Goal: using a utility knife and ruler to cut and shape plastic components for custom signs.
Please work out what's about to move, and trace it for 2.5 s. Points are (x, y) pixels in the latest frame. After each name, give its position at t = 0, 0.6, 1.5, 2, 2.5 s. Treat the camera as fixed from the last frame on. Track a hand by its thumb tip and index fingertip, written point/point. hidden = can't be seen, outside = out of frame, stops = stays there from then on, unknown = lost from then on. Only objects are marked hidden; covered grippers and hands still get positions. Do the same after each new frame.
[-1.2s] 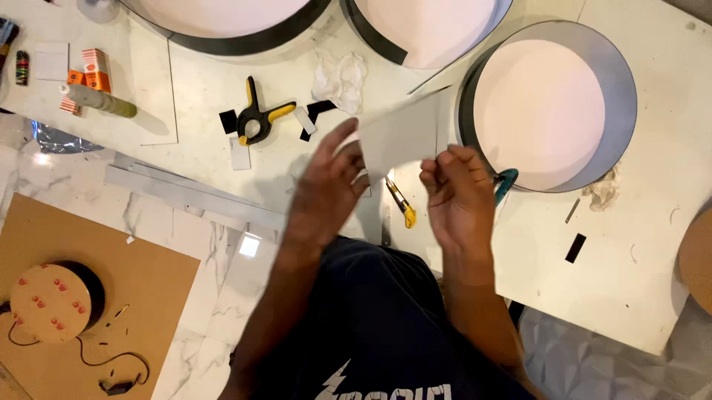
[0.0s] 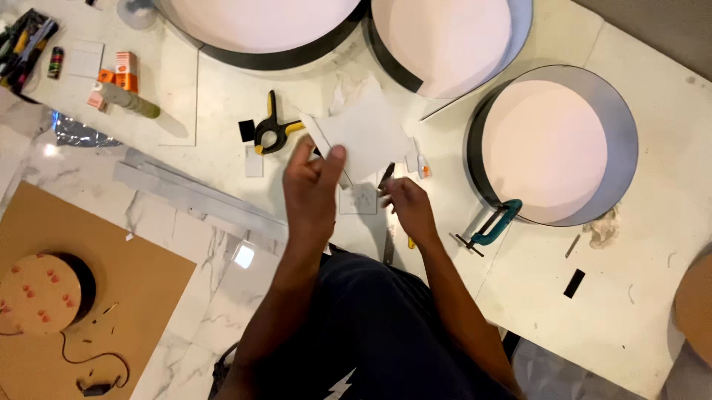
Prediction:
grey plastic sheet with curved cutout: (358, 133) (335, 146) (352, 119) (360, 111) (53, 104)
yellow and black utility knife: (407, 233) (396, 214) (389, 208) (372, 211) hidden
left hand: (339, 150)/(336, 145) (320, 175)/(325, 151) (313, 131)/(317, 184) (322, 117)/(330, 165) (147, 86)/(167, 132)
right hand: (389, 190)/(385, 194) (397, 223)/(408, 215) (403, 206)/(406, 189) (385, 210)/(387, 195) (394, 244)/(399, 244)

